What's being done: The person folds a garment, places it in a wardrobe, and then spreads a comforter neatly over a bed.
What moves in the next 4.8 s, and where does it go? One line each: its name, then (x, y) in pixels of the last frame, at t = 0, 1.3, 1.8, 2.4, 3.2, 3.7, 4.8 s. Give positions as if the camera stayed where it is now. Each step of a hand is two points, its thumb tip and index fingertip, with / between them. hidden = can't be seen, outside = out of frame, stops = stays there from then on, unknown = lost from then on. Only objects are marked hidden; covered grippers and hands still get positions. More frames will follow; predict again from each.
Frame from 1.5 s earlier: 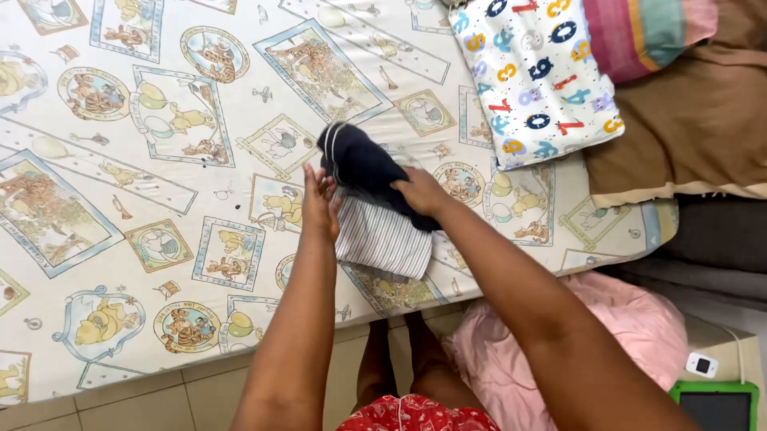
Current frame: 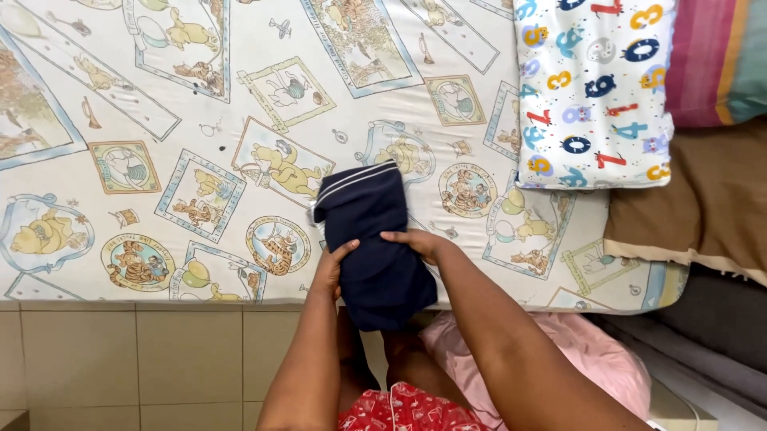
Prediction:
folded navy and striped clothes: (374, 245) outside outside outside outside outside outside
left hand: (355, 242)/(345, 229) outside outside outside outside outside outside
right hand: (382, 236)/(380, 235) outside outside outside outside outside outside

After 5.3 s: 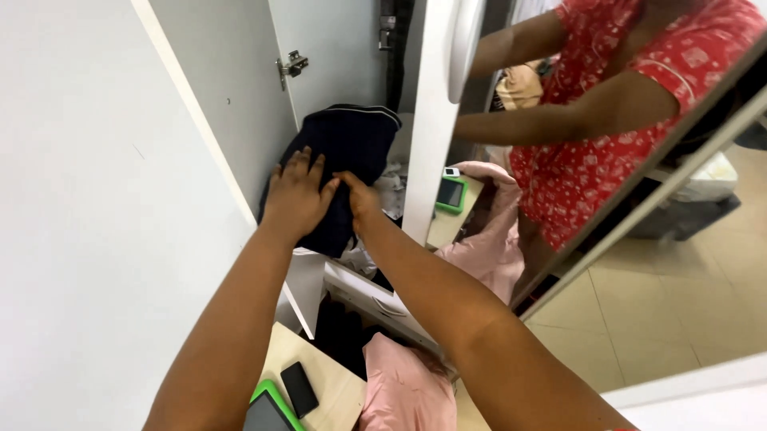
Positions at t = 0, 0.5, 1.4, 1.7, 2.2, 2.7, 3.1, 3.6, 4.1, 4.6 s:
folded navy and striped clothes: (336, 168) (349, 86) (376, 131) (370, 124) (370, 124) hidden hidden hidden hidden hidden
white wardrobe door: (228, 108) (228, 108) (228, 108) (228, 108) (274, 106) (314, 67) (317, 78) (343, 267) stops
left hand: (336, 181)/(319, 154) (354, 132)/(348, 99) (345, 156)/(341, 135) (274, 97)/(227, 67) (282, 125)/(278, 125) (379, 86)/(325, 53) (377, 131)/(341, 84) (360, 318)/(332, 289) outside outside
right hand: (339, 172)/(337, 178) (359, 99)/(359, 105) (363, 143)/(384, 142) (306, 66)/(323, 55) (248, 101)/(275, 88) (368, 88)/(383, 80) (375, 117)/(383, 116) (361, 322)/(350, 307) outside outside

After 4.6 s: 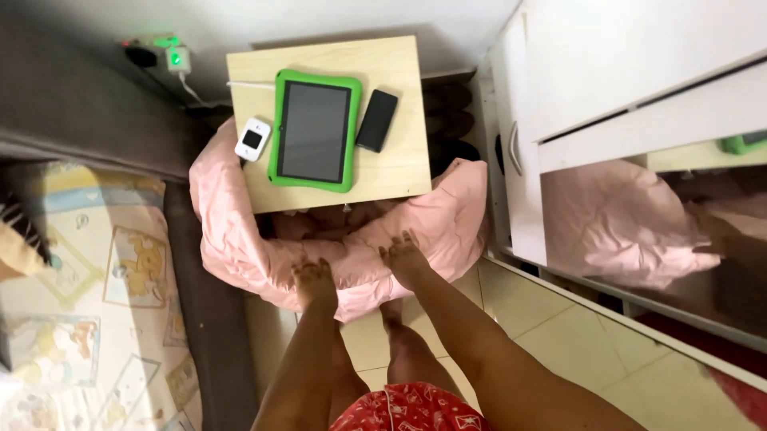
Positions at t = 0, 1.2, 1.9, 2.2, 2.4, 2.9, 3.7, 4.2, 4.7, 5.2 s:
pink comforter: (354, 263) (346, 301) (333, 277) (333, 277) (333, 277) (333, 277) (333, 277) (333, 277) (340, 278) (337, 270)
small white pocket wifi device: (252, 139) (252, 139) (252, 139) (252, 139) (259, 159) (270, 153) (265, 122) stops
left hand: (330, 285)/(323, 255) (294, 406)/(294, 397) (282, 298)/(273, 285) (256, 223)/(237, 205) (253, 199)/(239, 182) (260, 192)/(252, 173) (269, 196)/(233, 180) (280, 244)/(242, 240) (297, 339)/(292, 347) (288, 308)/(289, 306)
right hand: (393, 263)/(380, 247) (386, 391)/(381, 356) (291, 267)/(277, 249) (257, 214)/(246, 202) (245, 191)/(236, 181) (252, 173)/(245, 165) (255, 170)/(238, 151) (262, 240)/(252, 223) (325, 292)/(317, 278) (272, 316)/(293, 298)

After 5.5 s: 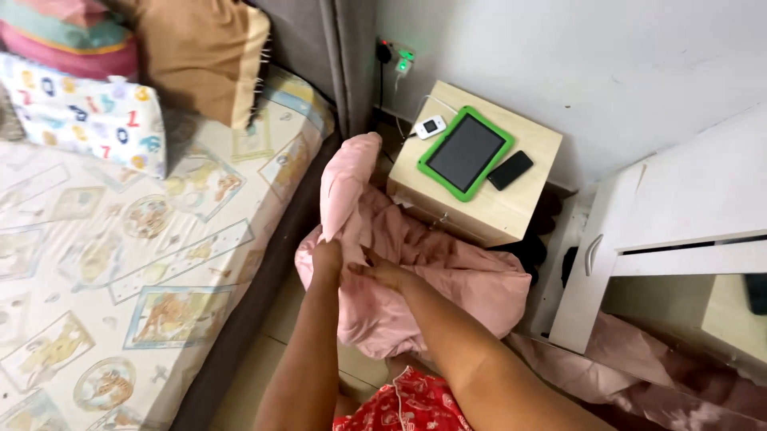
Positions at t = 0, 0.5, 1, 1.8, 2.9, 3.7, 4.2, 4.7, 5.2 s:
pink comforter: (395, 263) (340, 312) outside outside outside outside outside outside outside
left hand: (332, 244)/(336, 244) (183, 214)/(206, 203) unknown
right hand: (349, 267)/(362, 245) (350, 233)/(350, 231) unknown

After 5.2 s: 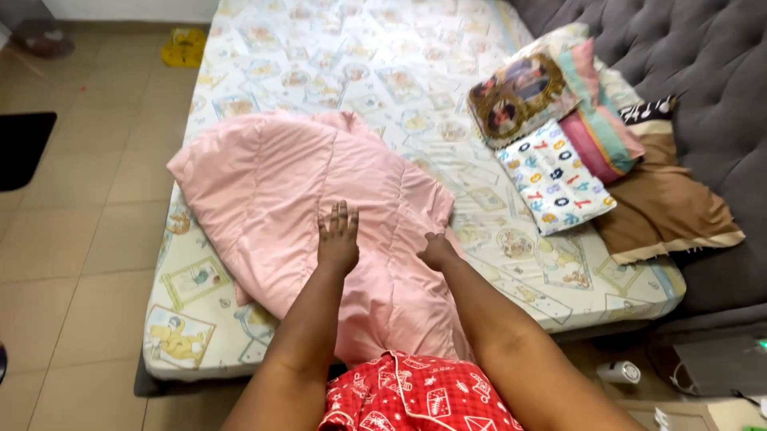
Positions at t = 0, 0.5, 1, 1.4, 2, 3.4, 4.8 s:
pink comforter: (336, 221) (337, 232) (330, 213) (311, 225) (282, 220) (230, 140) (276, 164)
left hand: (348, 240)/(353, 208) (350, 297)/(344, 262) (359, 286)/(358, 250) (308, 217)/(304, 204) (257, 230)/(267, 214) (225, 149)/(246, 138) (289, 167)/(309, 160)
right hand: (417, 256)/(428, 235) (410, 311)/(445, 321) (408, 304)/(418, 308) (311, 240)/(314, 229) (343, 270)/(348, 275) (290, 213)/(303, 223) (338, 290)/(344, 305)

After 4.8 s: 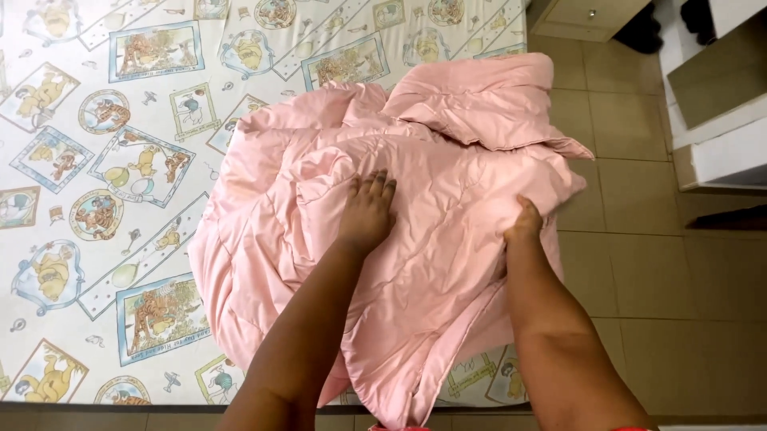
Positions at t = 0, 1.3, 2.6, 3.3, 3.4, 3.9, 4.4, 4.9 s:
pink comforter: (389, 227) (264, 241) outside (72, 249) (87, 248) (103, 270) outside outside
left hand: (393, 211)/(389, 180) (13, 287)/(28, 254) outside outside outside (15, 266)/(22, 249) outside outside
right hand: (514, 188)/(514, 190) (124, 205)/(184, 178) outside (94, 196)/(91, 171) (111, 193)/(104, 170) (100, 246)/(103, 240) outside outside

